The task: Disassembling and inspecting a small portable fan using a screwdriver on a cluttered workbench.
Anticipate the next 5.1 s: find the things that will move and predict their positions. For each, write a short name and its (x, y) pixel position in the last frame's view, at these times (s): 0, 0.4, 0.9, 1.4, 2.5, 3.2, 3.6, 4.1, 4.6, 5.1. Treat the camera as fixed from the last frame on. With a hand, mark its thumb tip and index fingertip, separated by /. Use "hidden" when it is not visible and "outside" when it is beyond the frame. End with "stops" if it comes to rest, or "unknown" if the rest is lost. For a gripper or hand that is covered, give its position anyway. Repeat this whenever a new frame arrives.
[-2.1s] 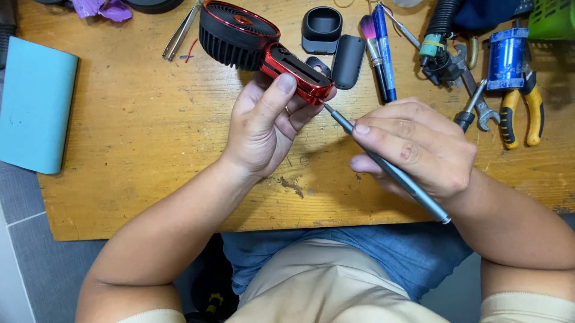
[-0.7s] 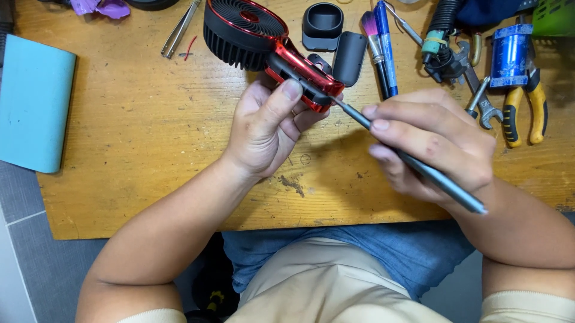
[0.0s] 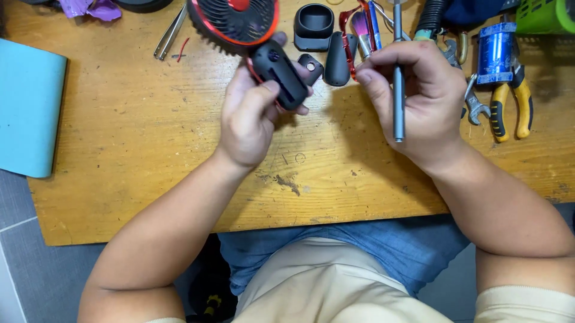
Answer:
black and red portable fan: (252, 38) (245, 33) (255, 34) (244, 32) (267, 37) (266, 68) (277, 44) (312, 70) (325, 82) (328, 80)
gray precision screwdriver: (398, 76) (365, 75) (363, 73) (387, 64) (404, 80) (380, 94) (412, 151) (396, 164) (387, 161) (389, 156)
shiny red trim frame: (358, 40) (330, 53) (321, 73) (337, 52) (295, 88) stops
shiny red trim frame: hidden hidden hidden hidden (281, 84) (315, 94) (288, 94) (286, 118) (285, 131) (291, 130)
left hand: (276, 88)/(280, 39) (266, 73)/(278, 41) (277, 73)/(288, 52) (271, 67)/(279, 50) (289, 83)/(294, 53) (315, 108)/(318, 72) (285, 88)/(311, 78) (281, 102)/(320, 116) (290, 101)/(329, 122) (295, 104)/(332, 123)
right hand: (360, 72)/(373, 60) (335, 83)/(343, 72) (343, 82)/(345, 67) (352, 76)/(365, 59) (384, 80)/(378, 64) (344, 117)/(364, 82) (384, 159)/(366, 125) (367, 164)/(367, 144) (353, 160)/(354, 141) (359, 153)/(361, 137)

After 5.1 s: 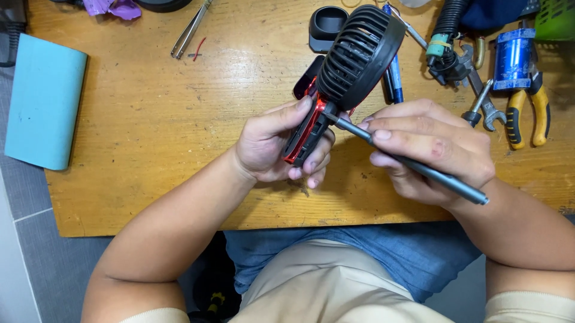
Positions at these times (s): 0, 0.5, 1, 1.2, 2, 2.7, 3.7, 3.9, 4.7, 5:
black and red portable fan: (344, 81) (350, 81) (347, 77) (349, 77) (354, 82) (331, 45) (311, 43) (287, 42) (281, 95) (283, 100)
gray precision screwdriver: (404, 158) (426, 150) (431, 164) (435, 152) (434, 132) (453, 121) (455, 126) (444, 154) (404, 166) (399, 168)
shiny red trim frame: (305, 130) (313, 135) (315, 133) (316, 135) (321, 142) (322, 100) (323, 94) (325, 83) (340, 104) (340, 102)
left hand: (309, 104)/(346, 123) (314, 110)/(350, 125) (310, 106)/(352, 125) (312, 109)/(350, 129) (320, 124)/(355, 125) (314, 95)/(336, 73) (310, 92)/(333, 69) (317, 100)/(314, 53) (341, 125)/(340, 94) (342, 125)/(341, 91)
right hand: (373, 154)/(375, 138) (389, 154)/(389, 126) (399, 160)/(404, 145) (400, 149)/(405, 128) (405, 138)/(400, 112) (419, 119)/(415, 102) (423, 128)/(414, 106) (402, 153)/(401, 129) (366, 169)/(378, 142) (361, 160)/(376, 140)

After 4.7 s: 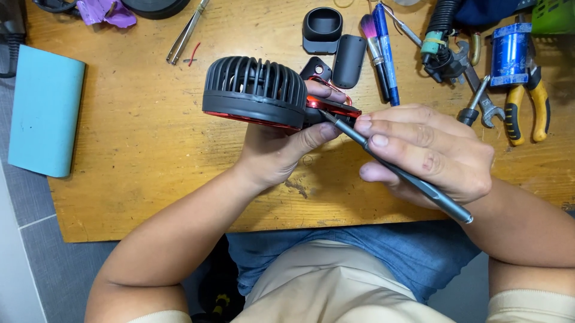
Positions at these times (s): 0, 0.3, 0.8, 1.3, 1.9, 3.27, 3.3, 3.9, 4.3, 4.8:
black and red portable fan: (274, 99) (276, 103) (251, 88) (249, 84) (254, 87) (245, 76) (244, 76) (247, 69) (256, 72) (265, 58)
gray precision screwdriver: (397, 167) (391, 169) (410, 158) (416, 149) (415, 155) (427, 146) (426, 148) (451, 149) (377, 101) (385, 86)
shiny red trim frame: (332, 106) (333, 104) (315, 89) (314, 87) (318, 87) (304, 75) (304, 74) (308, 67) (306, 108) (350, 66)
left hand: (334, 127)/(333, 96) (335, 127)/(334, 92) (319, 107)/(321, 83) (319, 110)/(316, 82) (320, 110)/(316, 83) (299, 97)/(297, 70) (299, 97)/(297, 70) (301, 99)/(305, 74) (300, 121)/(300, 95) (303, 111)/(303, 33)
right hand: (360, 170)/(370, 144) (355, 162)/(368, 141) (371, 152)/(375, 127) (375, 145)/(381, 120) (376, 142)/(378, 119) (378, 130)/(389, 112) (377, 131)/(389, 112) (410, 138)/(405, 122) (332, 133)/(342, 96) (346, 111)/(354, 90)

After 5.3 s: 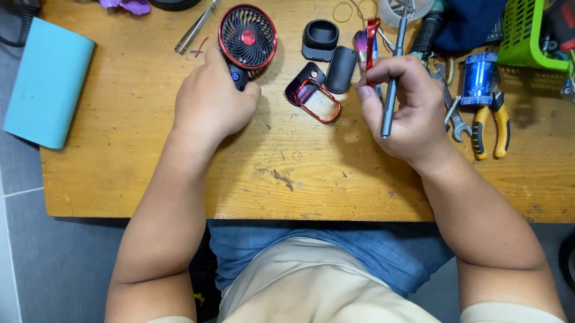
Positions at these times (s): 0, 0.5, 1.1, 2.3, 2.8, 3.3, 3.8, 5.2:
gray precision screwdriver: (394, 76) (408, 67) (404, 62) (391, 81) (389, 88) (391, 80) (389, 82) (383, 95)
shiny red trim frame: (318, 100) (318, 100) (294, 95) (336, 85) (333, 81) (318, 75) (323, 81) (330, 133)
shiny red trim frame: (371, 52) (365, 59) (360, 63) (351, 88) (344, 92) (345, 83) (341, 89) (336, 137)
left hand: (249, 85)/(221, 65) (256, 87)/(219, 72) (317, 124)/(311, 117) (330, 127)/(322, 127) (320, 99)/(330, 76) (324, 106)/(328, 65) (329, 115)/(332, 77) (317, 159)/(346, 139)
right hand: (363, 87)/(371, 78) (360, 86)/(388, 67) (343, 95)/(386, 66) (344, 121)/(373, 85) (339, 131)/(374, 96) (344, 118)/(375, 83) (339, 123)/(373, 86) (355, 133)/(363, 106)

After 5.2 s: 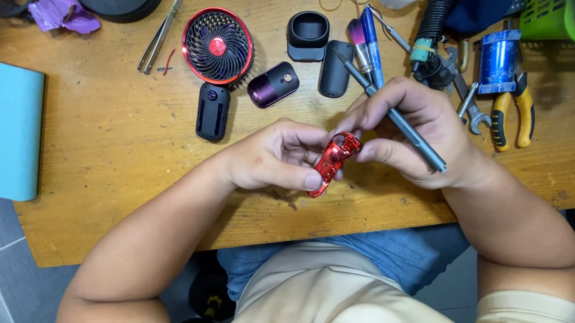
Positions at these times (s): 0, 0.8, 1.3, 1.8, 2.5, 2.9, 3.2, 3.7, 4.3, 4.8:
gray precision screwdriver: (391, 111) (386, 95) (337, 165) (333, 155) stops
shiny red trim frame: (331, 164) (315, 146) (288, 123) (324, 127) (339, 110) (344, 112) (339, 106) (337, 122) (339, 136) (373, 90)
shiny red trim frame: (337, 160) (320, 142) (292, 118) (329, 123) (344, 104) (349, 108) (344, 102) (343, 120) (345, 135) (379, 86)
left hand: (317, 185)/(348, 155) (336, 158)/(339, 169) (317, 138)/(312, 143) (330, 146)/(333, 92) (315, 125)/(328, 100) (319, 128)/(331, 104) (320, 125)/(330, 105) (320, 128)/(329, 107) (327, 144)/(339, 120) (338, 148)/(330, 87)
right hand: (360, 156)/(366, 124) (362, 106)/(356, 95) (352, 160)/(330, 143) (350, 125)/(340, 96) (362, 122)/(366, 86) (356, 121)/(364, 89) (354, 124)/(371, 79) (345, 139)/(361, 107) (341, 168)/(382, 90) (382, 100)/(395, 54)

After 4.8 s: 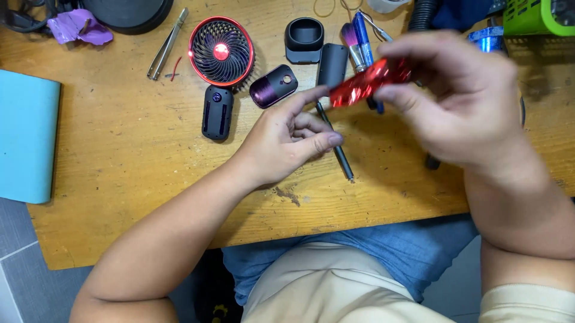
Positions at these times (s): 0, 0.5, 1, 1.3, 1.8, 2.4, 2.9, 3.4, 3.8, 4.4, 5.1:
shiny red trim frame: (368, 83) (309, 22) (308, 20) (320, 17) (306, 128) (312, 125) (317, 123) (316, 123) (318, 124) (330, 116) (324, 108)
shiny red trim frame: (374, 79) (313, 18) (312, 14) (324, 11) (310, 127) (315, 124) (321, 122) (320, 123) (321, 123) (335, 113) (328, 106)
black cup-shaped fan stand: (304, 40) (304, 40) (304, 40) (308, 42) (299, 133) (311, 132) stops
left hand: (338, 141)/(329, 86) (340, 156)/(328, 164) (339, 154)/(332, 159) (317, 131)/(310, 140) (264, 96)/(270, 85) (304, 142)/(306, 113) (306, 142)/(309, 110) (305, 142)/(309, 111) (308, 144)/(308, 112) (324, 129)/(322, 106) (314, 121)/(320, 96)
right hand: (377, 92)/(386, 49) (308, 29)/(319, 13) (307, 28)/(300, 0) (327, 16)/(330, 7) (318, 130)/(301, 109) (326, 125)/(311, 111) (326, 123)/(314, 101) (316, 148)/(314, 105) (316, 149)/(318, 98) (335, 115)/(333, 91) (334, 118)/(338, 101)

